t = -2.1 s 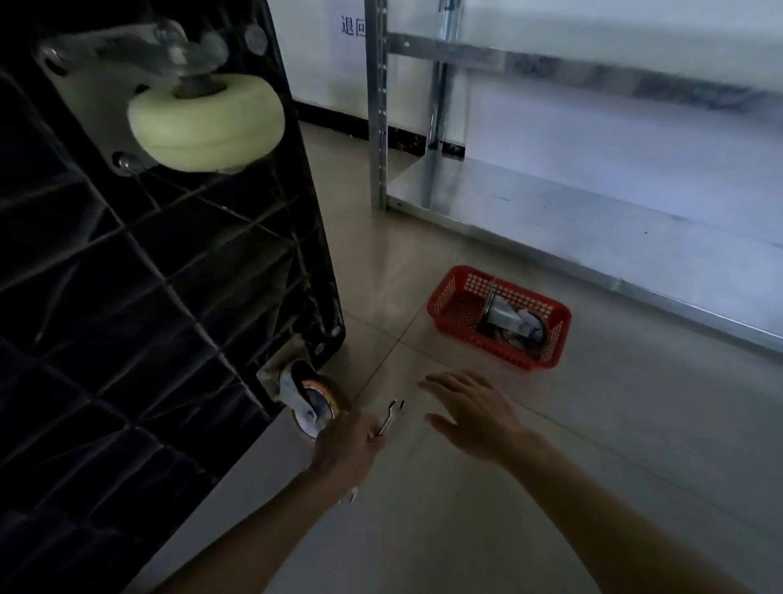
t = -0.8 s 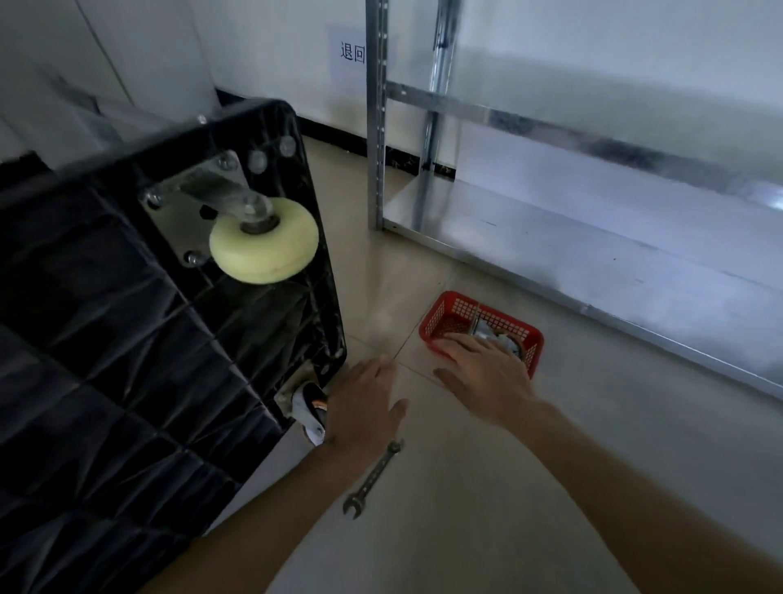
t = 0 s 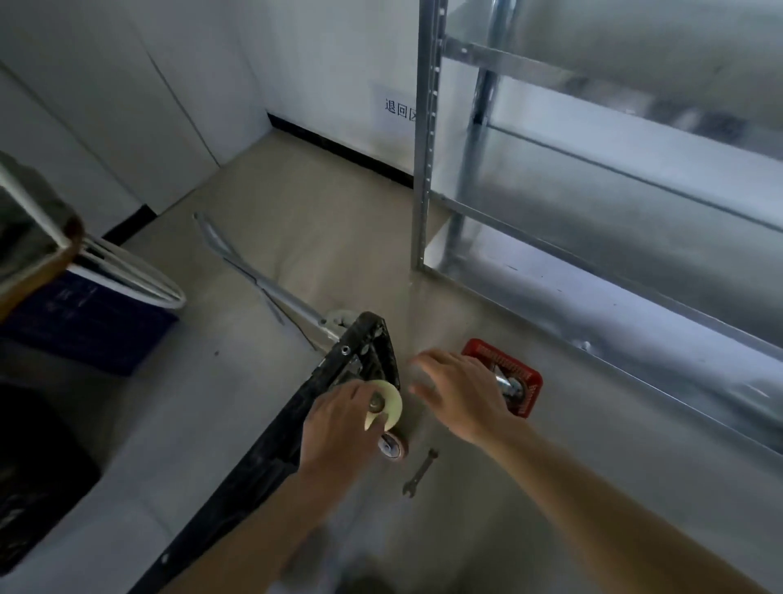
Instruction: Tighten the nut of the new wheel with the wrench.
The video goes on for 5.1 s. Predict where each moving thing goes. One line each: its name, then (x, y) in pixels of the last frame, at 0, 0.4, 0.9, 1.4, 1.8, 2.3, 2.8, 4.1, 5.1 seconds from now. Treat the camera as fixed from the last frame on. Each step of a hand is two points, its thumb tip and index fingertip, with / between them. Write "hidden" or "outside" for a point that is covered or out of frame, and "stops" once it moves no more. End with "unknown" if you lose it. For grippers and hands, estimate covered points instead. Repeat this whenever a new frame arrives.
left hand: (384, 412)/(375, 386) (328, 368)/(325, 354) (339, 355)/(334, 340) (342, 357)/(331, 346) (342, 358)/(330, 348) (342, 359)/(334, 348) (338, 361)/(335, 348) (341, 362)/(346, 354) (343, 363)/(345, 355)
right hand: (410, 381)/(409, 354) (344, 361)/(345, 339) (357, 355)/(357, 347) (381, 374)/(382, 368) (381, 374)/(382, 368) (376, 372)/(378, 366) (376, 370)/(374, 365) (374, 369)/(369, 364) (366, 373)/(364, 371)

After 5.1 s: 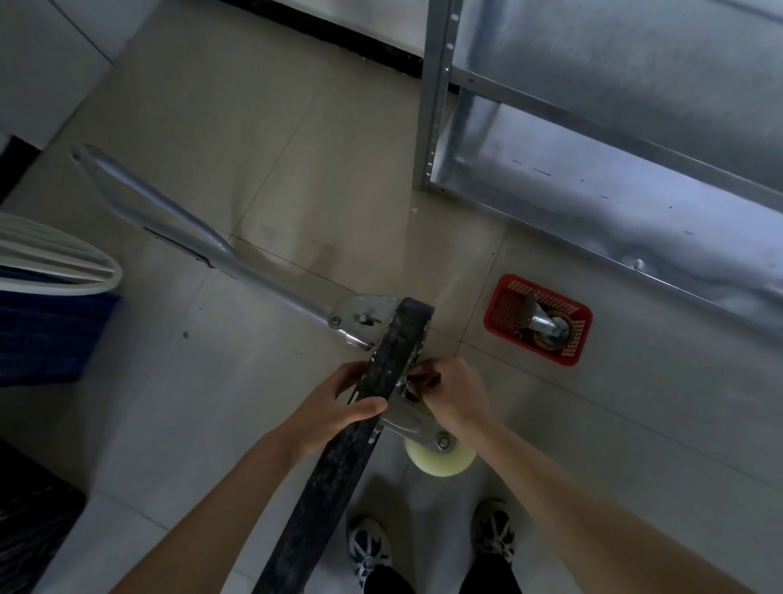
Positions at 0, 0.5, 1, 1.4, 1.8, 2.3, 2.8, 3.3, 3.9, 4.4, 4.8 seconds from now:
right hand: (410, 380)/(405, 376) (402, 381)/(407, 382) (406, 384)/(406, 381) (404, 376)/(406, 380) (400, 379)/(407, 381) (405, 379)/(406, 385) (402, 386)/(402, 391) (408, 377)/(405, 396) stops

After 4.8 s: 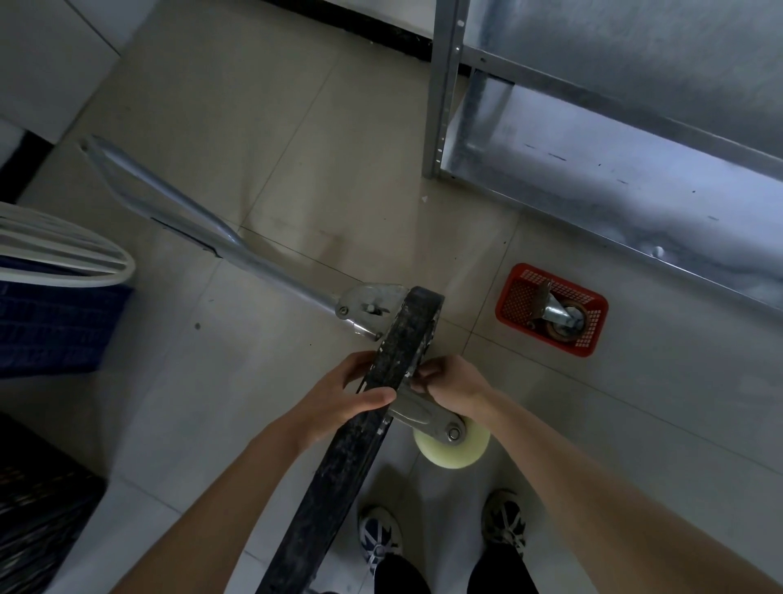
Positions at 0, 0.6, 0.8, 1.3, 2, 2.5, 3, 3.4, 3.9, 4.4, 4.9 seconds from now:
left hand: (397, 391)/(385, 355) (398, 393)/(385, 356) (397, 392)/(385, 355) (398, 390)/(386, 355) (396, 391)/(385, 355) (397, 391)/(386, 356) (395, 393)/(385, 357) (398, 393)/(384, 356) (399, 390)/(380, 351) (435, 394)/(370, 355) (518, 497)/(442, 475)
right hand: (416, 386)/(408, 389) (420, 375)/(417, 385) (413, 378)/(412, 379) (411, 377)/(408, 373) (405, 376)/(409, 375) (412, 373)/(412, 378) (406, 369)/(413, 374) (411, 363)/(417, 378) (422, 366)/(418, 375) (473, 362)/(466, 333) (548, 428)/(521, 388)

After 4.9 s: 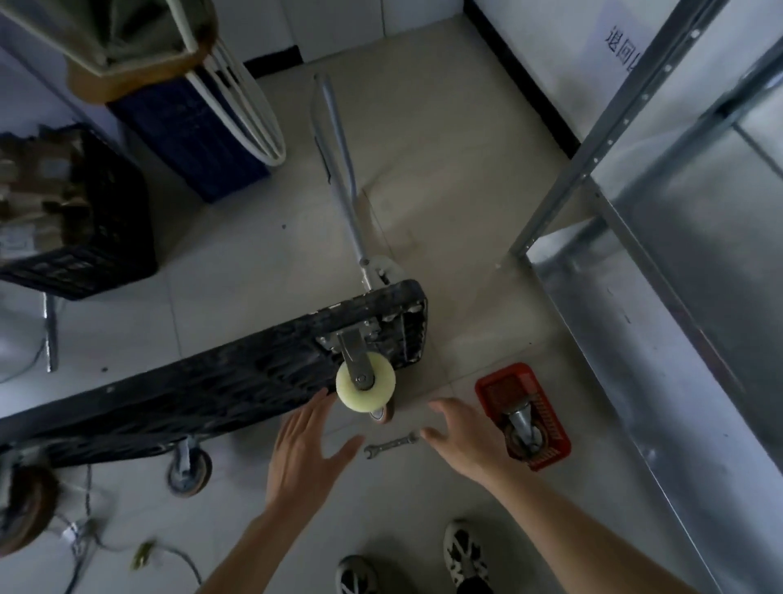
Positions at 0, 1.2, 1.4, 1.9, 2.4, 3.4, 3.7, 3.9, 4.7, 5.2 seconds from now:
silver open-ended wrench: (393, 445) (393, 445) (389, 448) (401, 438) (410, 393) (438, 376) (447, 372) (439, 368) (409, 342) (409, 342)
left hand: (363, 435)/(334, 388) (385, 452)/(376, 426) (389, 459)/(382, 440) (400, 440)/(397, 433) (408, 399)/(409, 401) (429, 409)/(422, 380) (441, 423)/(439, 395) (419, 406)/(410, 376) (388, 377)/(370, 315) (390, 378)/(374, 317)
right hand: (420, 425)/(428, 396) (401, 448)/(397, 434) (400, 441)/(398, 427) (405, 429)/(405, 423) (408, 396)/(408, 401) (438, 367)/(436, 373) (446, 362)/(440, 366) (438, 358)/(432, 363) (413, 335)/(407, 328) (409, 335)/(401, 323)

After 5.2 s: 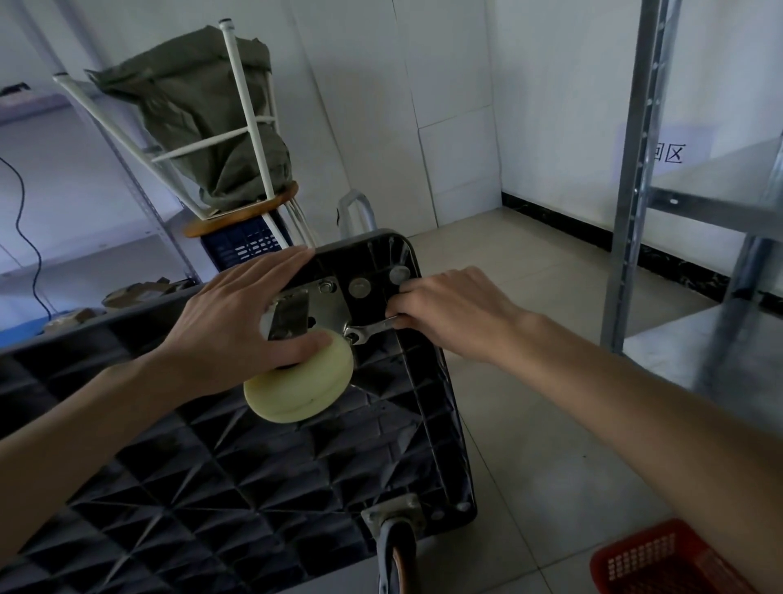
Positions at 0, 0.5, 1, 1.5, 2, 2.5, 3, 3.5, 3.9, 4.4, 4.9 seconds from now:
silver open-ended wrench: (387, 325) (376, 312) (384, 338) (383, 360) (383, 362) (396, 343) (381, 321) (385, 335) (386, 341) (394, 354) (384, 316)
right hand: (387, 314)/(381, 308) (383, 284)/(373, 290) (386, 331)/(387, 334) (388, 360)/(381, 371) (388, 362)/(389, 373) (399, 338)/(399, 337) (381, 301)/(375, 294) (384, 327)/(387, 324) (388, 333)/(388, 330) (395, 346)/(398, 343) (382, 301)/(379, 296)

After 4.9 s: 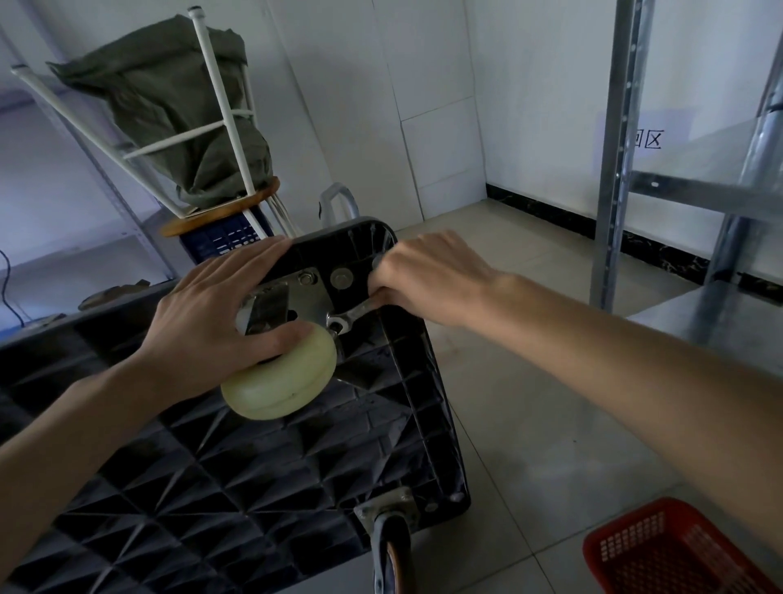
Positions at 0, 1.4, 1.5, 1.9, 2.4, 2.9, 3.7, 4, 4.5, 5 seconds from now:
silver open-ended wrench: (367, 306) (370, 329) (369, 330) (369, 338) (390, 323) (376, 317) (362, 306) (352, 304) (356, 309) (360, 313)
right hand: (365, 291)/(362, 286) (370, 323)/(373, 322) (372, 322)/(378, 322) (378, 331)/(385, 342) (392, 314)/(397, 312) (382, 300)/(380, 297) (374, 282)/(381, 283) (353, 268)/(363, 272) (372, 280)/(378, 289) (354, 301)/(359, 295)

